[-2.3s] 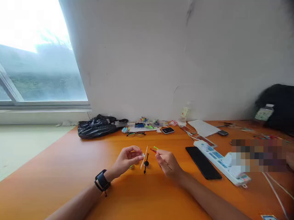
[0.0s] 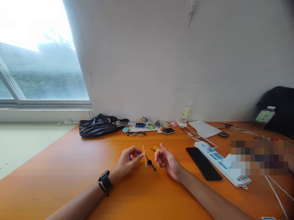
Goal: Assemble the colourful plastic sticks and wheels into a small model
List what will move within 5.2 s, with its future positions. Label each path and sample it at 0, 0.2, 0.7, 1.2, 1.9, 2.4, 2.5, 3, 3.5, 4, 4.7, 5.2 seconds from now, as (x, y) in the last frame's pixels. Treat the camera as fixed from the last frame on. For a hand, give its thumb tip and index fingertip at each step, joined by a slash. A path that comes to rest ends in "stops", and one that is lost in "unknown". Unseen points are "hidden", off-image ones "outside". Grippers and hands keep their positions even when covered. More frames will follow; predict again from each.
white stick with wheel: (144, 156) (144, 155) (139, 151) (135, 153) (147, 160) (145, 161) (146, 161) (144, 161) (146, 161) (147, 154) (145, 151) (143, 150)
black stick with wheel: (149, 163) (149, 163) (149, 163) (149, 162) (152, 159) (151, 159) (151, 158) (151, 158) (151, 159) (152, 158) (150, 157) (146, 150)
left hand: (144, 154)/(142, 156) (144, 153)/(142, 155) (140, 148)/(140, 151) (138, 144)/(136, 156) (144, 160)/(141, 162) (145, 160)/(146, 162) (144, 158)/(145, 161) (142, 157)/(143, 159) (146, 169)/(147, 167) (146, 164)/(147, 159) (144, 160)/(141, 154) (141, 157)/(136, 158)
right hand: (160, 144)/(158, 161) (162, 142)/(159, 158) (153, 151)/(156, 157) (150, 168)/(148, 162) (151, 159)/(154, 163) (153, 160)/(154, 162) (153, 160)/(154, 161) (153, 159)/(154, 162) (151, 162)/(151, 162) (150, 163)/(149, 158) (150, 162)/(153, 162) (148, 168)/(144, 154)

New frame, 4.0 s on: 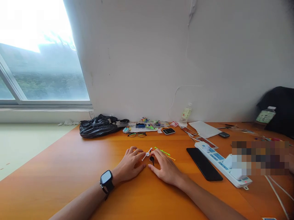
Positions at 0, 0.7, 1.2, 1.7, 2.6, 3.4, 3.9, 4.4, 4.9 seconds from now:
white stick with wheel: (147, 154) (146, 152) (143, 151) stops
black stick with wheel: (152, 159) (151, 157) (147, 150) stops
red plastic stick: (154, 151) (154, 151) (154, 151) (155, 151) (156, 151) (156, 152) (160, 144) (146, 158) (148, 160)
left hand: (147, 164)/(148, 159) (144, 161)/(142, 154) (142, 158)/(137, 158) (142, 161)/(146, 154) (144, 166)/(148, 161) (147, 168)/(146, 166) (146, 163)/(146, 161) (150, 166)/(152, 160) (151, 167)/(153, 162)
right hand: (151, 164)/(150, 158) (150, 162)/(153, 162) (149, 169)/(145, 154) (152, 164)/(149, 154) (162, 152)/(159, 152) (161, 152)/(159, 154) (163, 145)/(161, 147) (153, 163)/(148, 163) (153, 164)/(146, 167)

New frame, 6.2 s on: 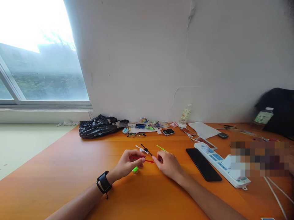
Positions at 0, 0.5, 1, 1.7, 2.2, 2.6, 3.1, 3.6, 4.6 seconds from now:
red plastic stick: (146, 161) (146, 155) (146, 157) (144, 155) (144, 154) (144, 154) (136, 143) (134, 148) (137, 152)
red plastic wheel: (142, 159) (143, 158) (145, 158) (143, 156) (142, 156) (142, 154) (135, 145) (132, 149) (136, 154)
left hand: (147, 159)/(147, 161) (148, 162)/(149, 155) (147, 162)/(150, 154) (144, 156)/(144, 155) (144, 155)/(145, 153) (143, 154)/(144, 153) (136, 147)/(132, 146) (133, 151)/(131, 139) (135, 154)/(138, 150)
right hand: (154, 156)/(159, 162) (157, 155)/(157, 153) (151, 158)/(150, 158) (154, 152)/(148, 152) (164, 146)/(163, 169) (158, 149)/(157, 162) (154, 151)/(156, 159) (152, 154)/(155, 162) (166, 149)/(165, 151)

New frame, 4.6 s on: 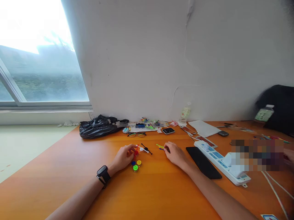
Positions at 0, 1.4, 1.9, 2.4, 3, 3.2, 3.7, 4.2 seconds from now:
yellow plastic stick: (162, 147) (160, 148) (162, 147) (162, 146) (156, 145) (153, 146) (146, 155) (146, 156)
yellow plastic wheel: (139, 163) (139, 163) (139, 162) (138, 158) (152, 174) (150, 168) (145, 160) (146, 161)
left hand: (135, 154)/(138, 149) (139, 150)/(136, 156) (141, 164)/(140, 164) (142, 157)/(147, 152) (156, 177)/(156, 173) (156, 172)/(154, 172) (150, 166)/(151, 159) (150, 164)/(153, 160)
right hand: (166, 148)/(165, 150) (166, 148)/(161, 149) (167, 149)/(166, 151) (167, 146)/(166, 148) (157, 151)/(156, 151) (157, 151)/(155, 153) (153, 158)/(149, 159) (150, 163)/(148, 160)

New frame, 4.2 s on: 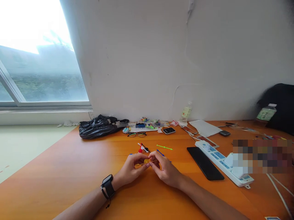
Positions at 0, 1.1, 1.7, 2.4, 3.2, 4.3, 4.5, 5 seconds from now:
yellow plastic stick: (148, 159) (148, 158) (147, 159) (144, 152) (141, 151) (145, 155) (145, 154) (146, 160)
yellow plastic wheel: (147, 161) (147, 159) (146, 158) (142, 152) (140, 152) (144, 156) (144, 156) (147, 162)
left hand: (151, 165)/(153, 160) (146, 159)/(149, 156) (147, 159)/(147, 155) (143, 152)/(143, 152) (142, 151)/(137, 154) (143, 155)/(141, 157) (142, 154)/(142, 155) (139, 152)/(141, 152)
right hand: (151, 163)/(149, 161) (153, 159)/(151, 161) (155, 156)/(151, 147) (149, 175)/(159, 177) (149, 177)/(159, 179) (152, 161)/(153, 164) (154, 158)/(154, 162) (154, 155)/(154, 159)

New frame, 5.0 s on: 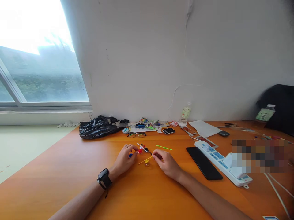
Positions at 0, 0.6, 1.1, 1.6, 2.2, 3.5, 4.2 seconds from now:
yellow plastic stick: (145, 160) (147, 153) (145, 151) stops
yellow plastic wheel: (147, 162) (148, 154) (145, 152) stops
blue plastic stick: (161, 153) (161, 153) (161, 153) (161, 153) (161, 153) (161, 145) (152, 150)
blue plastic wheel: (130, 156) (130, 156) (130, 156) (130, 156) (130, 156) (132, 147) (136, 155)
left hand: (138, 152)/(140, 153) (142, 156)/(144, 156) (139, 153)/(141, 154) (138, 153)/(139, 155) (130, 149)/(133, 150) (136, 148)/(135, 149) (142, 154)/(143, 155)
right hand: (153, 155)/(153, 159) (154, 148)/(155, 151) (152, 149)/(152, 150) (151, 152)/(148, 150) (160, 146)/(159, 148) (161, 145)/(160, 143) (155, 151)/(158, 158)

